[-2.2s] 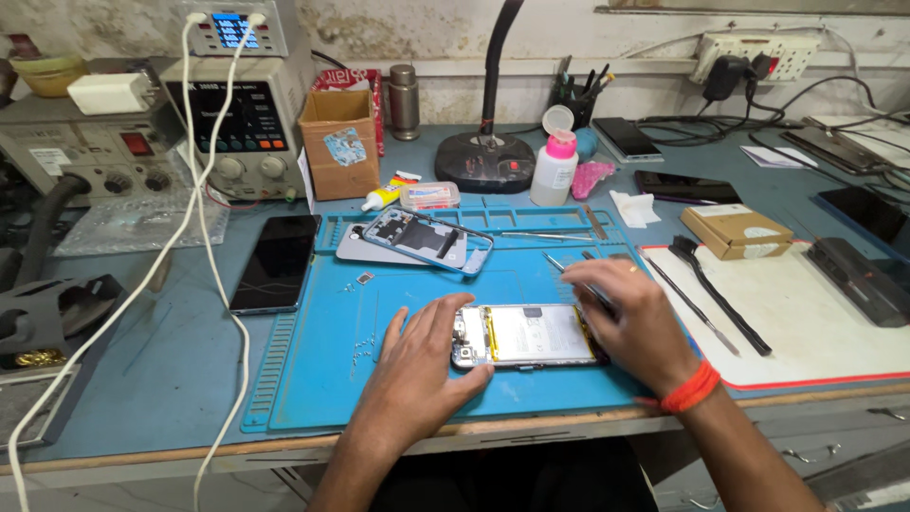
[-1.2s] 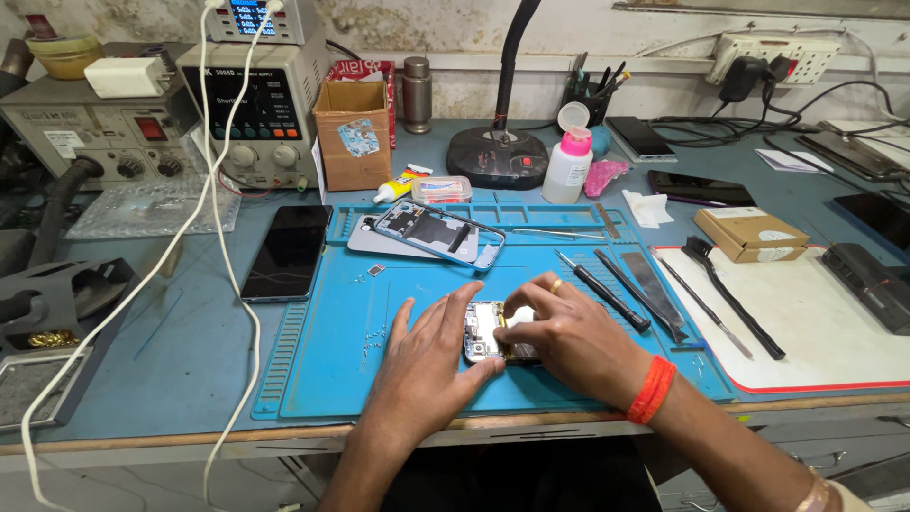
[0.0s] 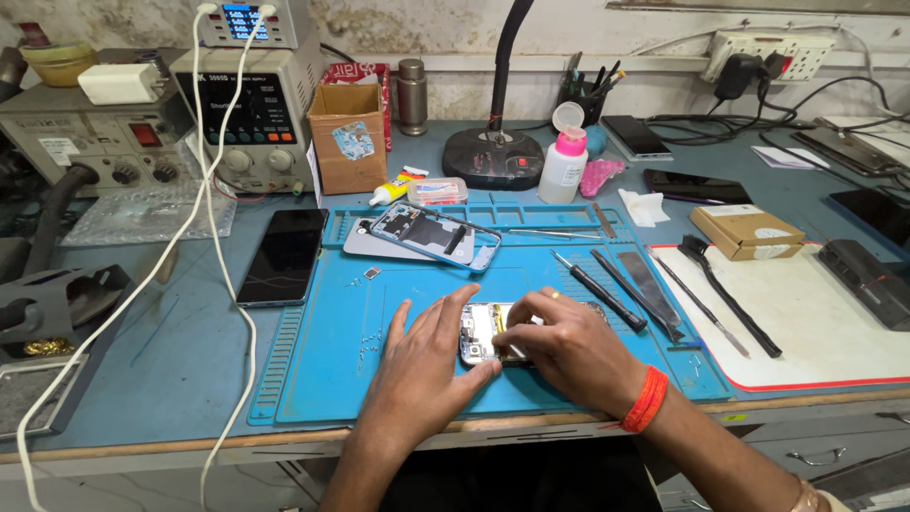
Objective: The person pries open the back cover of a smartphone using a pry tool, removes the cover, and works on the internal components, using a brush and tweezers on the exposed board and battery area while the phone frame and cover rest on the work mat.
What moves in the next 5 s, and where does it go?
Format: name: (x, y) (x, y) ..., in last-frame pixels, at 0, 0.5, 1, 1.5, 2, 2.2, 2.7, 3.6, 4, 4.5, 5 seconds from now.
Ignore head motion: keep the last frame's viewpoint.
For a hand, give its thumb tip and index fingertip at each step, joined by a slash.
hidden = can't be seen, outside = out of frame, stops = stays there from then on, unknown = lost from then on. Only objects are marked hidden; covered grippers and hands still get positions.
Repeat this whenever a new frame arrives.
right hand: (526, 348)/(501, 337) (535, 339)/(495, 322) (510, 347)/(492, 332) (506, 343)/(489, 329) (526, 337)/(493, 318) (525, 338)/(492, 317) (526, 338)/(491, 322) (518, 329)/(492, 325) (511, 345)/(491, 332) (524, 334)/(493, 312) (527, 336)/(489, 313)

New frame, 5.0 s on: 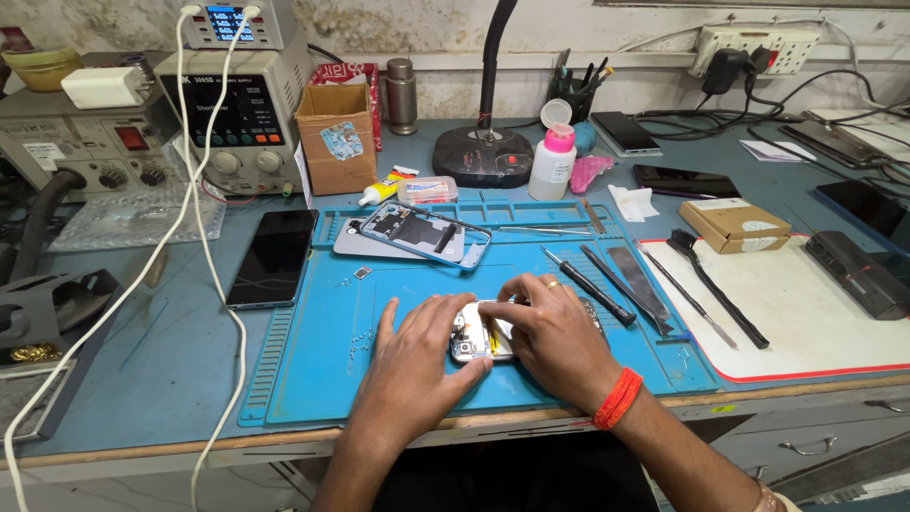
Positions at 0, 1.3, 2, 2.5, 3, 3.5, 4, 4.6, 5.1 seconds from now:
metal tweezers: (546, 229) (546, 229) (546, 229) (546, 229) (546, 229) (546, 229) (544, 230) (596, 206) (637, 344)
left hand: (485, 367)/(471, 294) (483, 365)/(467, 298) (469, 343)/(444, 282) (476, 350)/(453, 293) (483, 357)/(464, 298) (497, 385)/(483, 319) stops
right hand: (520, 333)/(482, 311) (515, 338)/(491, 308) (551, 377)/(542, 313) (531, 371)/(551, 291) (552, 364)/(547, 324) (624, 278)/(625, 255) (557, 244)/(558, 229) (573, 209)/(576, 196) (617, 343)/(605, 332)

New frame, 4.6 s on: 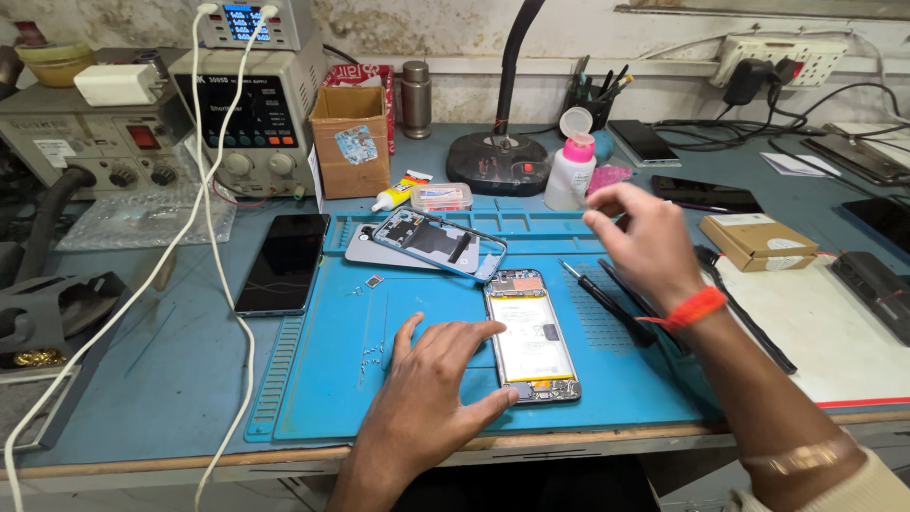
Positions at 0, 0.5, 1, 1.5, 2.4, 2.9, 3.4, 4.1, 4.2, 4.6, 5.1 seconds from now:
metal tweezers: (614, 218) (657, 365) (641, 397) (645, 395) (643, 397) (641, 397) (644, 398) (643, 432) (644, 434) (626, 448) (604, 457)
left hand: (514, 398)/(499, 325) (511, 400)/(499, 329) (508, 394)/(498, 328) (525, 309)/(531, 292) (527, 289)/(529, 291) (528, 295)/(525, 288) (552, 339)/(546, 321) (534, 390)/(542, 356) (535, 390)/(544, 357) (538, 389)/(545, 354) (534, 382)/(540, 349)
right hand: (588, 219)/(592, 206) (632, 360)/(619, 348) (609, 390)/(603, 371) (613, 387)/(605, 371) (607, 386)/(600, 371) (605, 386)/(598, 371) (619, 388)/(604, 373) (617, 417)/(617, 400) (619, 419)/(619, 402) (606, 429)/(607, 409) (583, 431)/(584, 414)

